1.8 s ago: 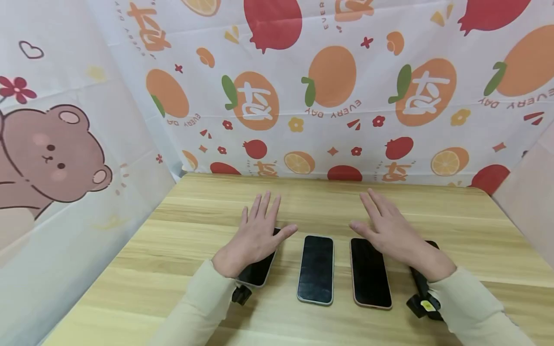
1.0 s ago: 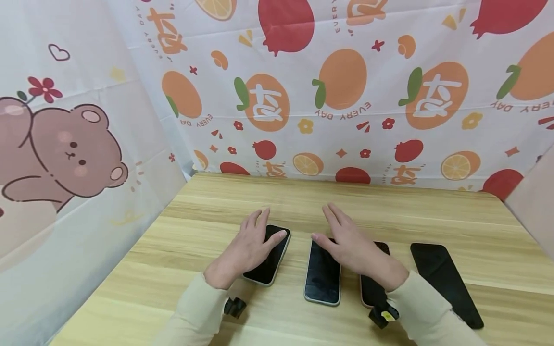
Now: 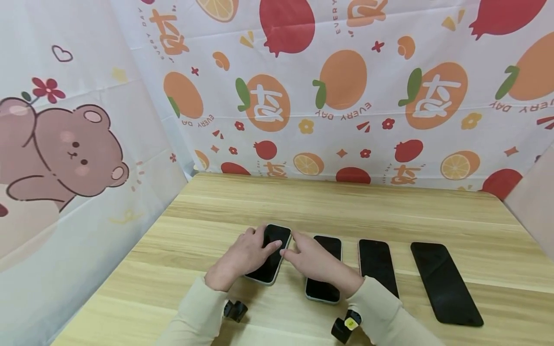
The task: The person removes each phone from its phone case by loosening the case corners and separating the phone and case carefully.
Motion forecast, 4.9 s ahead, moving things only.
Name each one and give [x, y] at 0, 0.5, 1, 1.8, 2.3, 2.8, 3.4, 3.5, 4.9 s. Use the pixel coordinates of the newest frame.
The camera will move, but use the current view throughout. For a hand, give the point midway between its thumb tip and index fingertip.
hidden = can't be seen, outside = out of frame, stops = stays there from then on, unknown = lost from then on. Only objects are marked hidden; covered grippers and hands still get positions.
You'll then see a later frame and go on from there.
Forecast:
black smartphone: [268, 255] [268, 254] [269, 253] [270, 248] [287, 240] [305, 238] [330, 245] [332, 244] [326, 229]
light blue phone case: [268, 256] [268, 255] [270, 254] [271, 248] [287, 241] [305, 239] [330, 246] [332, 245] [327, 230]
left hand: [257, 236] [251, 246] [251, 247] [252, 235] [267, 228] [286, 225] [311, 229] [314, 228] [305, 216]
right hand: [271, 240] [267, 247] [269, 245] [272, 240] [288, 230] [307, 222] [329, 217] [333, 217] [320, 241]

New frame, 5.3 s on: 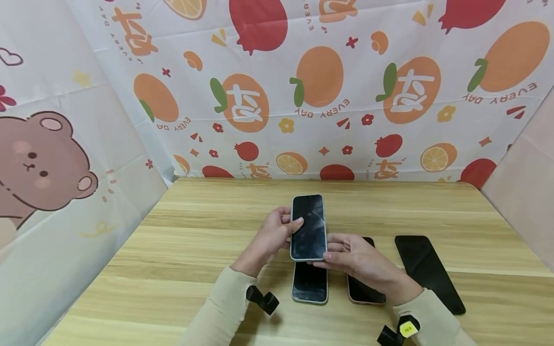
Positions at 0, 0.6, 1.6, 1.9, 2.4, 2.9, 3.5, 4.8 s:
black smartphone: [308, 228] [307, 228] [308, 229] [308, 228] [307, 225] [307, 219] [304, 213] [295, 212]
light blue phone case: [308, 229] [305, 229] [308, 235] [306, 235] [298, 230] [285, 228] [263, 240] [255, 258]
left hand: [287, 216] [286, 217] [288, 221] [287, 220] [283, 215] [264, 217] [242, 228] [235, 247]
right hand: [304, 247] [303, 248] [308, 236] [305, 236] [304, 234] [306, 227] [300, 220] [291, 216]

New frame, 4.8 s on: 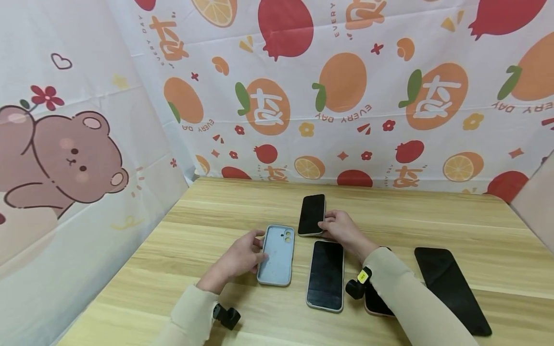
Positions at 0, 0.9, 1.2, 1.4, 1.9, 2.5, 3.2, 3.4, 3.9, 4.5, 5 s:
black smartphone with teal edge: [326, 276] [326, 276] [326, 276] [326, 276] [326, 276] [330, 275] [330, 271] [331, 269] [338, 273] stops
light blue phone case: [326, 277] [326, 277] [326, 277] [326, 277] [326, 277] [330, 276] [330, 272] [331, 270] [338, 273] stops
left hand: [252, 246] [258, 231] [275, 232] [284, 236] [298, 247] [302, 250] [312, 249] [311, 247] [318, 247] stops
right hand: [308, 219] [317, 219] [322, 231] [324, 241] [328, 255] [329, 255] [327, 253] [331, 248] [336, 238] [339, 238] [340, 234]

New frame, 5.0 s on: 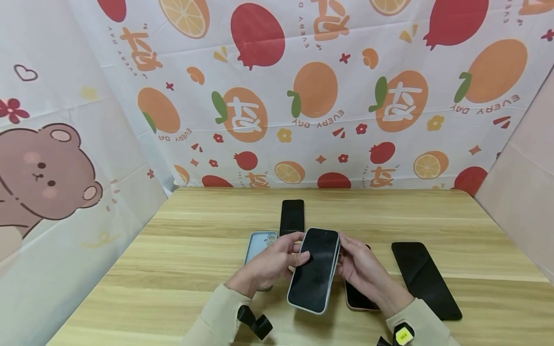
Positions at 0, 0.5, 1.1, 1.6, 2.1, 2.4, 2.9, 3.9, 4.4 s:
black smartphone with teal edge: [314, 270] [309, 261] [309, 257] [313, 254] [315, 253] [317, 252] [316, 252] [319, 254] [322, 257]
light blue phone case: [314, 271] [309, 262] [309, 258] [313, 256] [315, 255] [317, 255] [316, 255] [319, 257] [319, 261]
left hand: [300, 248] [293, 242] [289, 239] [292, 237] [297, 239] [298, 238] [299, 240] stops
right hand: [320, 235] [308, 247] [305, 269] [308, 271] [312, 269] [313, 270] [314, 265] [320, 270] [320, 263]

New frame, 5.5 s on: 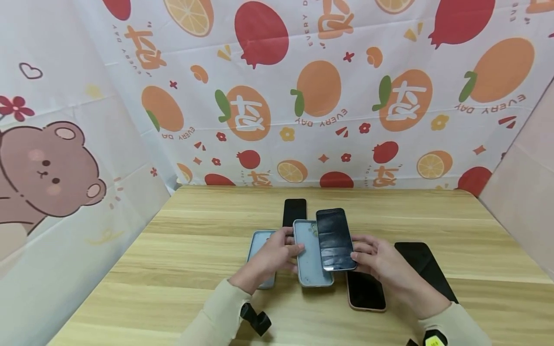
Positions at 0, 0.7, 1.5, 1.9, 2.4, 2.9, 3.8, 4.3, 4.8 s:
black smartphone with teal edge: [335, 240] [337, 223] [333, 219] [334, 218] stops
light blue phone case: [311, 254] [311, 264] [307, 270] stops
black smartphone: [365, 284] [365, 284] [365, 284] [365, 284] [365, 284] [365, 284] [365, 284] [364, 275] [366, 273]
pink phone case: [365, 285] [365, 285] [365, 285] [365, 285] [365, 285] [365, 285] [365, 285] [364, 276] [366, 274]
left hand: [287, 237] [288, 243] [283, 252] [281, 252] [280, 247] [293, 241] [329, 255] [334, 256] [334, 253]
right hand: [335, 245] [336, 226] [331, 221] [332, 221] [334, 217] [348, 223] [359, 256] stops

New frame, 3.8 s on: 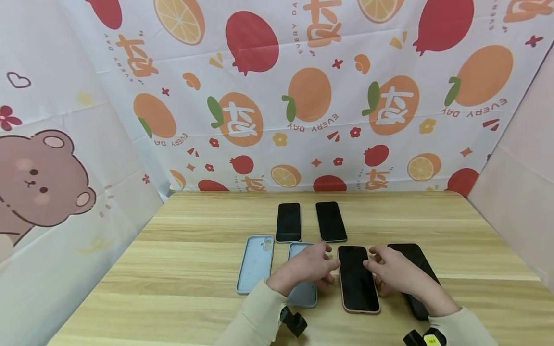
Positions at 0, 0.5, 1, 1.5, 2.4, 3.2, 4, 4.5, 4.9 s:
black smartphone: [358, 279] [357, 278] [358, 276] [359, 276] [353, 274] [352, 272] [353, 269] [355, 266] [350, 261]
pink phone case: [358, 280] [357, 279] [358, 277] [357, 278] [353, 275] [352, 273] [353, 270] [355, 267] [350, 262]
left hand: [323, 259] [328, 260] [328, 256] [341, 262] [338, 256] [334, 253] [336, 251] [336, 251] [330, 247]
right hand: [353, 259] [350, 258] [350, 259] [345, 259] [354, 244] [356, 239] [360, 235] [364, 230] [350, 234]

